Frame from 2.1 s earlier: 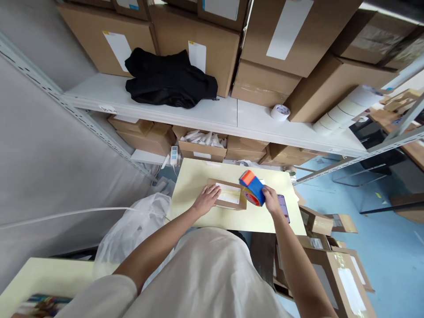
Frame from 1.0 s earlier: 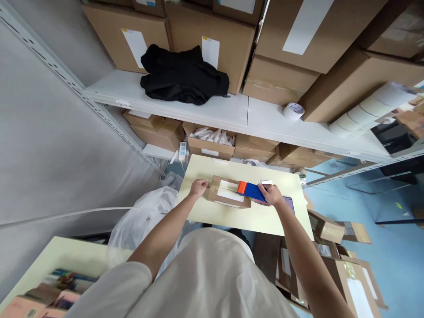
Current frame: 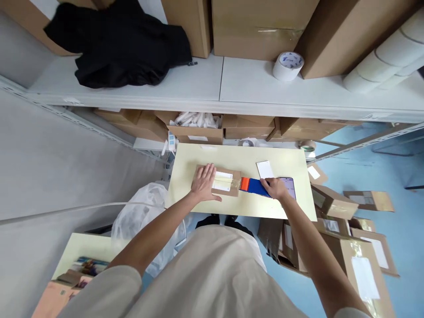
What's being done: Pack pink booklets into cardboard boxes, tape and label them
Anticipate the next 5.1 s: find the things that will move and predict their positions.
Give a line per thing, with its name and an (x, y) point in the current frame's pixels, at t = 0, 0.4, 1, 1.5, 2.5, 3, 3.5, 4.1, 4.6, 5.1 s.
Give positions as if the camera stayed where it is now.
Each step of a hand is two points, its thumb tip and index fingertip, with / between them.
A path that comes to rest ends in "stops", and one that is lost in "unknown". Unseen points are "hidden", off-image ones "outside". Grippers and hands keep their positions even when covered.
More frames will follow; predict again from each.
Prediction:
small cardboard box: (220, 181) (212, 178) (213, 178) (212, 178) (214, 177) (211, 173) (210, 175) (210, 175) (210, 175) (206, 176)
blue and orange tape dispenser: (255, 186) (262, 187) (263, 185) (263, 195) (257, 192) (259, 186) (262, 189) (257, 193) (243, 205) (226, 210)
left hand: (225, 200)/(219, 169) (236, 203)/(241, 180) (231, 187)/(225, 167) (193, 178)/(195, 172) (216, 183)/(214, 165) (234, 185)/(236, 170) (270, 174)/(264, 175) (261, 176)/(254, 179) (239, 178)/(236, 175) (228, 181)/(231, 172)
right hand: (261, 179)/(264, 188) (259, 184)/(268, 188) (264, 191)/(266, 191) (243, 199)/(248, 183) (250, 198)/(257, 191) (258, 194)/(258, 196) (267, 193)/(261, 194) (262, 198)/(260, 203) (251, 203)/(242, 207) (232, 207)/(224, 210)

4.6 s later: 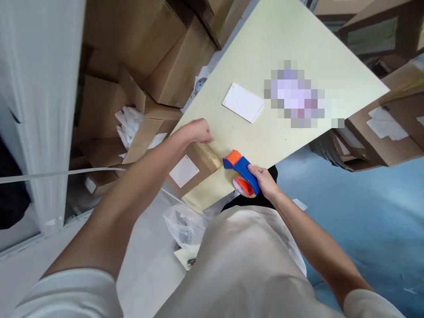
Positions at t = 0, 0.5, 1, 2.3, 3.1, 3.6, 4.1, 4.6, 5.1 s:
small cardboard box: (191, 166) (188, 173) (185, 177) (191, 166) (176, 161) (183, 161) (184, 158) (177, 170) (178, 170)
blue and orange tape dispenser: (242, 174) (232, 188) (231, 181) (245, 184) (236, 172) (203, 130) (242, 173) (213, 138) (227, 181)
left hand: (216, 146)/(209, 147) (211, 158)/(208, 143) (196, 175)/(201, 158) (189, 149)/(181, 137) (194, 155)/(173, 137) (193, 154)/(171, 135) (190, 148)/(168, 133) (195, 156)/(178, 139) (195, 154)/(177, 138)
right hand: (248, 166)/(243, 176) (237, 180)/(231, 189) (235, 169)/(228, 176) (255, 192)/(244, 167) (244, 180)/(234, 157) (197, 130)/(198, 125) (250, 177)/(239, 157) (220, 141)/(209, 130) (237, 182)/(221, 171)

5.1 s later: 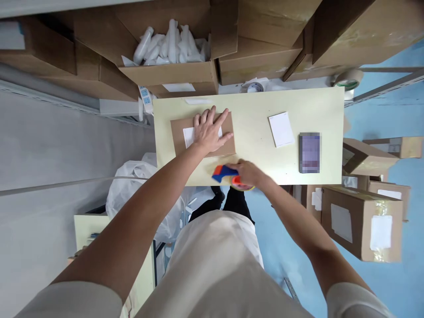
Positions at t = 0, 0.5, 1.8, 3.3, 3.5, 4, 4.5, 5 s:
small cardboard box: (203, 135) (205, 138) (212, 144) (223, 145) (221, 145) (224, 141) stops
blue and orange tape dispenser: (231, 175) (271, 164) outside stops
white adhesive label: (281, 129) (281, 129) (281, 129) (281, 129) (286, 136) (300, 118) (287, 100) (303, 96)
left hand: (231, 136)/(227, 110) (200, 147)/(192, 130) (193, 165)/(188, 153) (282, 136)/(283, 127) (281, 138)/(278, 130) (292, 113)/(289, 111) (300, 119)/(292, 128) (306, 84)/(295, 92)
right hand: (239, 181)/(230, 164) (291, 179)/(291, 147) (248, 163)/(249, 137) (280, 154)/(275, 145) (283, 159)/(275, 153) (293, 137)/(292, 130) (294, 132)/(288, 137) (296, 146)/(304, 126)

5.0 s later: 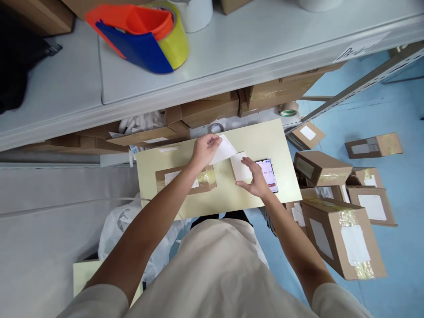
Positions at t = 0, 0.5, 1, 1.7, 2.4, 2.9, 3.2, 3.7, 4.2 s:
white adhesive label: (222, 148) (180, 206) (119, 294) (94, 277) (166, 218) (181, 215) (149, 230) (181, 221) (176, 200)
left hand: (222, 140)/(221, 143) (179, 216)/(185, 207) (119, 285)/(137, 268) (116, 295)/(127, 291) (102, 206)/(108, 208) unknown
right hand: (235, 180)/(240, 163) (189, 217)/(188, 201) (140, 274)/(133, 262) (127, 287)/(135, 275) (183, 237)/(195, 228) (191, 232)/(197, 228) (167, 232)/(172, 228) (203, 208)/(208, 198) (193, 195)/(200, 191)

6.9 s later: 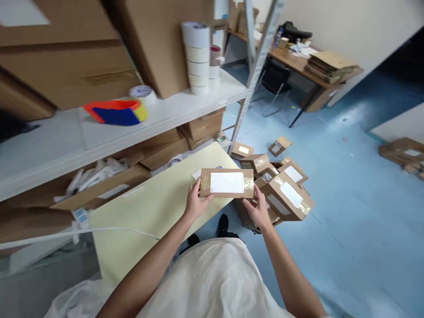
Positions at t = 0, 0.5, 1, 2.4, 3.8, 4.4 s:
small cardboard box: (227, 183) (279, 159) (279, 159) hidden hidden hidden
white adhesive label: (227, 182) (279, 158) hidden hidden hidden hidden
left hand: (211, 195)/(201, 177) (254, 182)/(252, 164) (207, 216)/(205, 208) outside outside outside

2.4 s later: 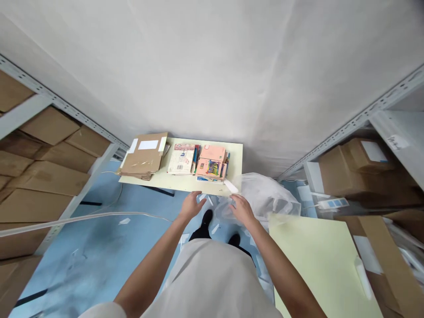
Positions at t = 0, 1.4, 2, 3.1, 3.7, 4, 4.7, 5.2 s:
pink illustrated booklet: (211, 164) (197, 165) (274, 263) outside outside outside outside outside
left hand: (204, 199)/(203, 194) (197, 172)/(201, 175) (266, 248)/(273, 249) outside/(334, 315) outside outside outside outside
right hand: (231, 205)/(228, 198) (196, 186)/(199, 178) (301, 284)/(299, 273) outside outside outside outside outside

